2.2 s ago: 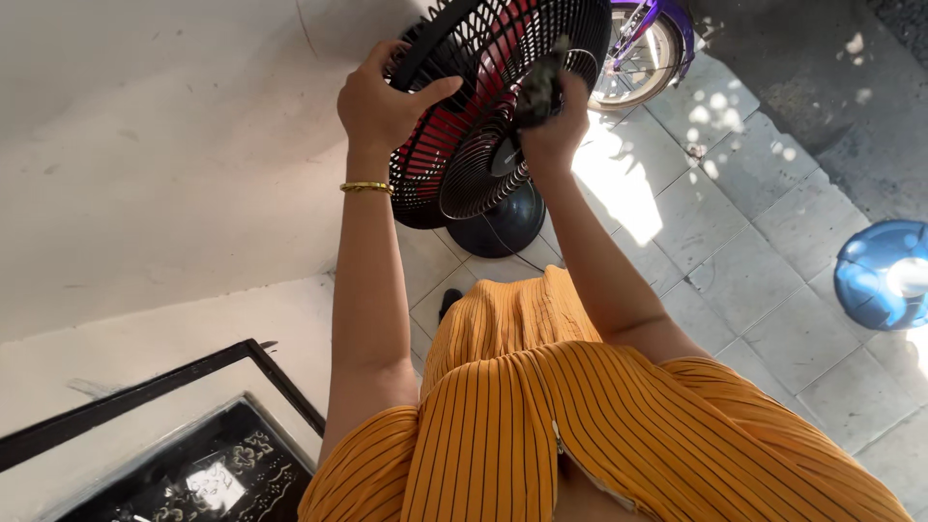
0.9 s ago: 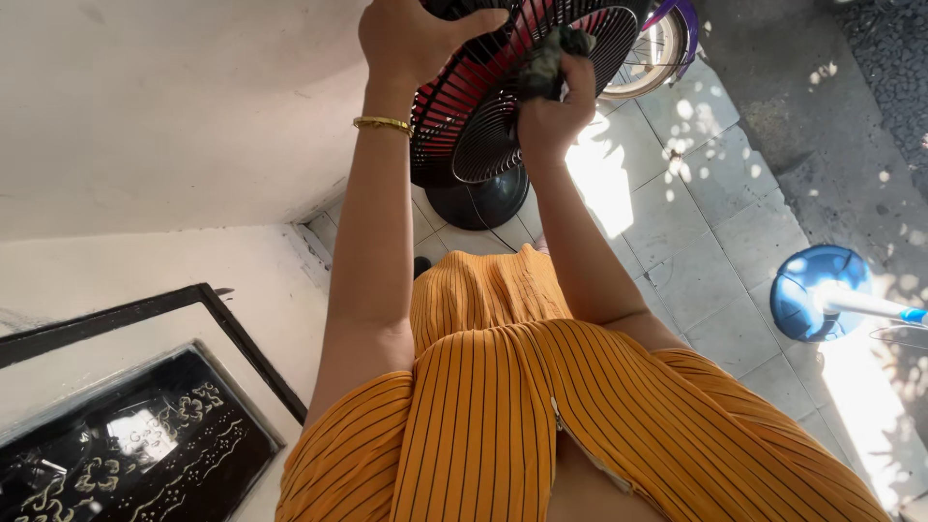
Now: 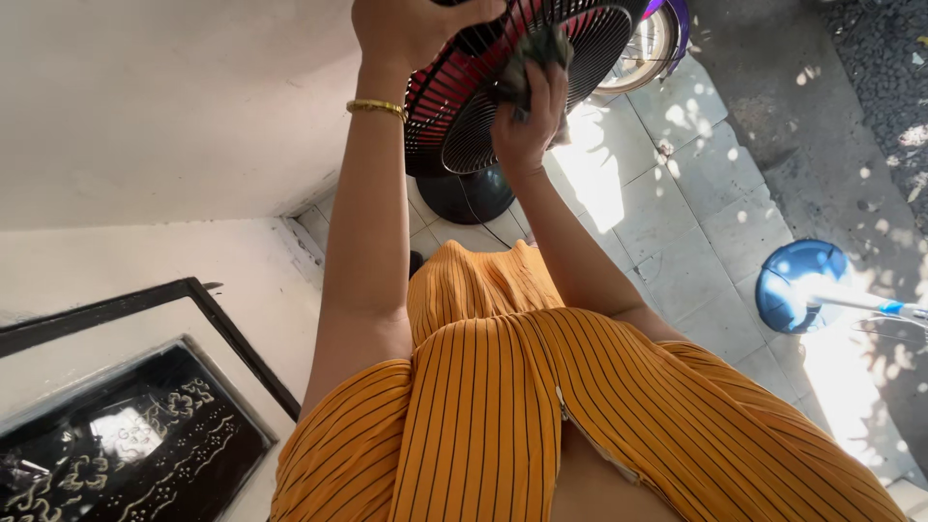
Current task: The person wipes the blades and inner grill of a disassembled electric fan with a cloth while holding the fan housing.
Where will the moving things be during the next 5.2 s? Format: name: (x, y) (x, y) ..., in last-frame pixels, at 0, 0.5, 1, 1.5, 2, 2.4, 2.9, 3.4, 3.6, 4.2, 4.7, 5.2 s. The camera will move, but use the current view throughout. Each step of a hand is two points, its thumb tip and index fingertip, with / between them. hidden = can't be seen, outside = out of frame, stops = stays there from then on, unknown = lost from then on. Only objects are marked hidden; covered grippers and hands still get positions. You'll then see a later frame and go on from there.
black standing fan with red blades: (508, 61) (517, 56) (516, 55) (517, 53) (518, 52) (526, 51) (523, 54) (529, 51) (528, 44) (530, 57) (530, 48) (528, 55)
dark patterned cloth: (532, 64) (548, 86) (541, 85) (517, 80) (515, 87) (519, 91) (528, 108) (519, 102) (521, 98) (483, 126) (469, 128) (482, 138)
left hand: (498, 12)/(441, 21) (500, 12)/(441, 10) (498, 17)/outside (499, 11)/(433, 16) (493, 17)/(433, 24) (503, 14)/outside (499, 21)/outside (505, 22)/outside (503, 18)/outside (504, 24)/outside (502, 17)/outside (501, 20)/(438, 16)
right hand: (516, 98)/(534, 66) (516, 107)/(543, 78) (517, 105)/(539, 82) (494, 115)/(518, 89) (508, 106)/(516, 83) (519, 113)/(521, 85) (515, 127)/(528, 101) (502, 126)/(520, 100) (493, 118)/(510, 94) (457, 155)/(464, 135) (472, 144)/(473, 127) (494, 119)/(500, 106)

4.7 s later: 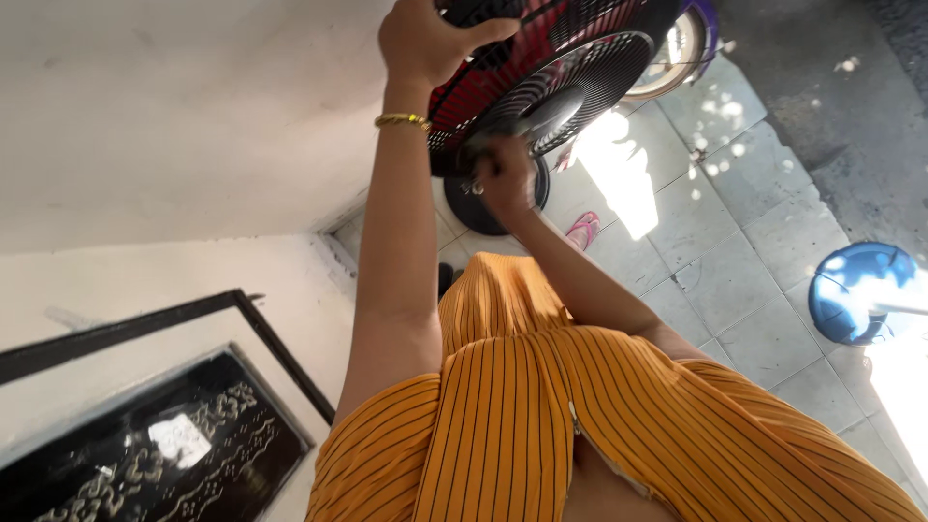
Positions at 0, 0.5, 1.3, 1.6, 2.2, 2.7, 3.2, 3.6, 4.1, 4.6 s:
black standing fan with red blades: (541, 61) (540, 68) (538, 64) (539, 59) (525, 68) (522, 61) (518, 65) (554, 64) (531, 54) (542, 51)
dark patterned cloth: (487, 141) (499, 150) (494, 146) (554, 112) (559, 0) (533, 23) outside (619, 85) outside (608, 69)
left hand: (513, 34)/(460, 5) (512, 37)/(454, 38) (520, 28)/(470, 34) (514, 29)/(461, 22) (475, 27)/(440, 27) (468, 146)/(415, 77) (479, 149)/(424, 83) (488, 146)/(440, 77) (469, 138)/(422, 75) (471, 138)/(424, 72)
right hand: (490, 156)/(491, 140) (511, 131)/(516, 118) (488, 137)/(501, 137) (596, 78)/(605, 61) (521, 33)/outside (461, 81)/(452, 57) outside (660, 26)/(634, 31) outside (609, 75)/(621, 62)

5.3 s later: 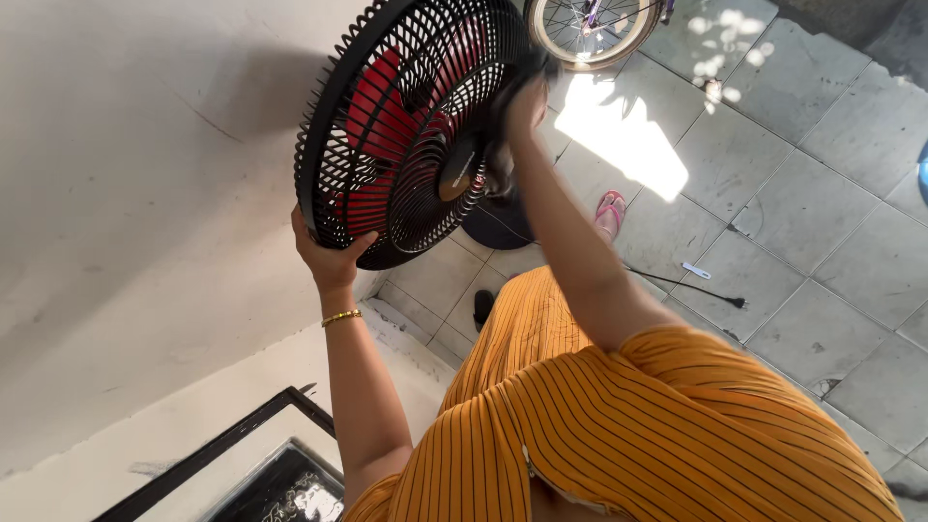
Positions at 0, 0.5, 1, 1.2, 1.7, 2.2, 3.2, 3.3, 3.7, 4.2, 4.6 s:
black standing fan with red blades: (413, 133) (415, 133) (422, 131) (422, 137) (424, 131) (423, 141) (372, 167) (371, 177) (376, 199) (423, 215) (428, 197)
dark patterned cloth: (519, 87) (515, 121) (482, 162) (482, 174) (486, 162) (456, 221) (364, 215) (341, 236) (339, 210) (390, 245) (424, 258)
left hand: (378, 233)/(315, 193) (379, 236)/(317, 195) (394, 228)/(325, 195) (393, 235)/(326, 199) (402, 221)/(335, 193) (403, 221)/(335, 194) (356, 240)/(297, 204) (351, 233)/(296, 201) (368, 260)/(350, 277) (404, 310)/(403, 308) (459, 288)/(452, 284)
right hand: (545, 59)/(537, 63) (515, 115)/(526, 103) (499, 154)/(488, 148) (510, 128)/(499, 123) (504, 127)/(481, 124) (475, 193)/(455, 191) (369, 206)/(340, 167) (344, 210)/(310, 166) (372, 212)/(312, 171) (400, 191)/(361, 180) (376, 158)/(338, 160)

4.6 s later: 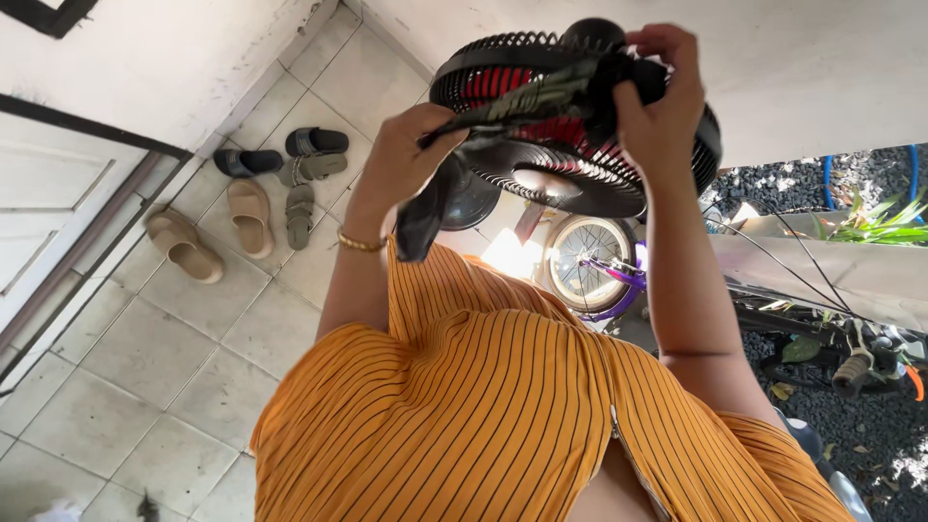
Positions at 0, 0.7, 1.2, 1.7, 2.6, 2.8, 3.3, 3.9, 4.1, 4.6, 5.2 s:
black standing fan with red blades: (574, 128) (577, 98) (562, 104) (561, 106) (549, 93) (547, 95) (547, 96) (549, 95) (545, 91) (544, 100) (542, 102)
dark patterned cloth: (508, 110) (398, 147) (528, 106) (519, 73) (469, 106) (478, 50) (476, 13) (424, 41) (462, 79) (453, 100) (454, 82)
left hand: (463, 143)/(462, 134) (376, 127)/(422, 111) (539, 104)/(523, 83) (544, 96)/(521, 72) (520, 108)/(518, 109) (552, 59)/(530, 45) (549, 42)/(536, 38) (473, 57)/(468, 44) (476, 79)/(483, 79) (460, 89)/(483, 83) (460, 85)/(482, 69)
right hand: (626, 80)/(647, 41) (632, 8)/outside (596, 38)/(627, 3) (601, 32)/(638, 14) (609, 13)/(640, 4) (610, 14)/(639, 2) (612, 19)/(642, 10) (610, 24)/(641, 9) (615, 16)/(643, 4) (617, 23)/(645, 13) (618, 29)/(642, 16)

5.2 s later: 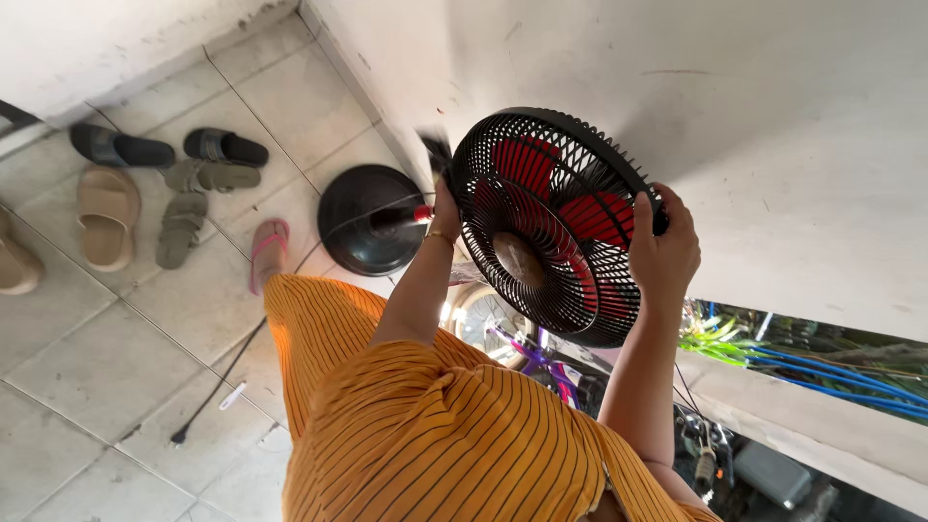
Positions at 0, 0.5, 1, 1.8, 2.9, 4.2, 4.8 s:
black standing fan with red blades: (555, 226) (562, 219) (559, 213) (572, 232) (602, 254) (590, 234) (583, 237)
dark patterned cloth: (438, 155) (405, 129) (455, 139) (469, 136) (506, 152) (467, 154) (457, 179)
left hand: (444, 160)/(469, 152) (473, 151)/(463, 127) (480, 153)/(473, 134) (531, 150)/(525, 125) (549, 202)/(538, 167) (502, 164)/(483, 136) (494, 194)/(461, 169)
right hand: (645, 195)/(658, 186) (642, 191)/(655, 182) (647, 182)/(657, 180) (656, 192)/(668, 185) (661, 207)/(672, 202) stops

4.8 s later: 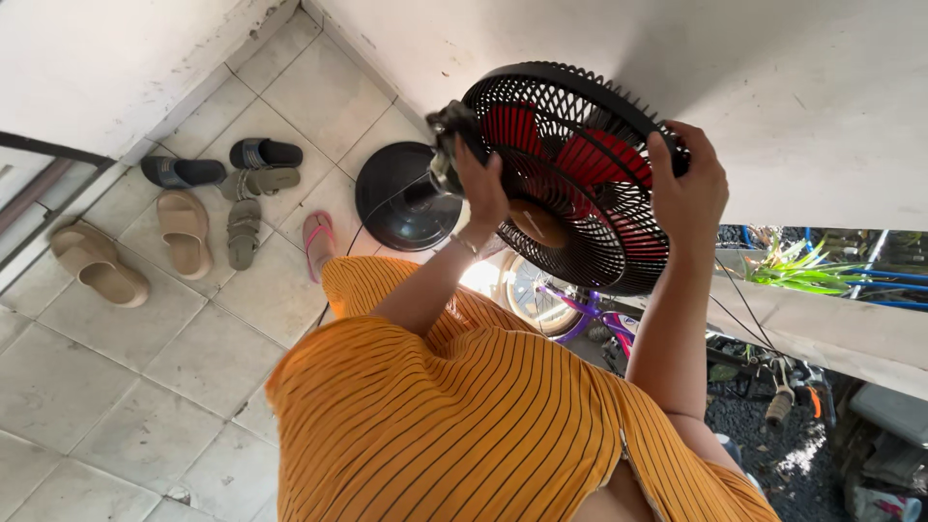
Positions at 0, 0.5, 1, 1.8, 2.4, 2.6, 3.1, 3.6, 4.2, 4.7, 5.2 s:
black standing fan with red blades: (573, 178) (563, 177) (558, 170) (554, 169) (559, 169) (556, 172) stops
dark patterned cloth: (451, 142) (446, 143) (446, 134) (450, 192) (483, 194) (450, 194) (454, 193) (510, 234) (507, 221) (499, 213) (521, 197)
left hand: (490, 150)/(454, 130) (496, 161)/(467, 137) (470, 142)/(466, 122) (465, 160)/(493, 161) (531, 207)/(521, 184) (501, 201)/(493, 180) (515, 212)/(497, 186) (557, 288)/(554, 242) (546, 231)/(563, 227) (498, 187)/(509, 184) (582, 289)/(572, 247)

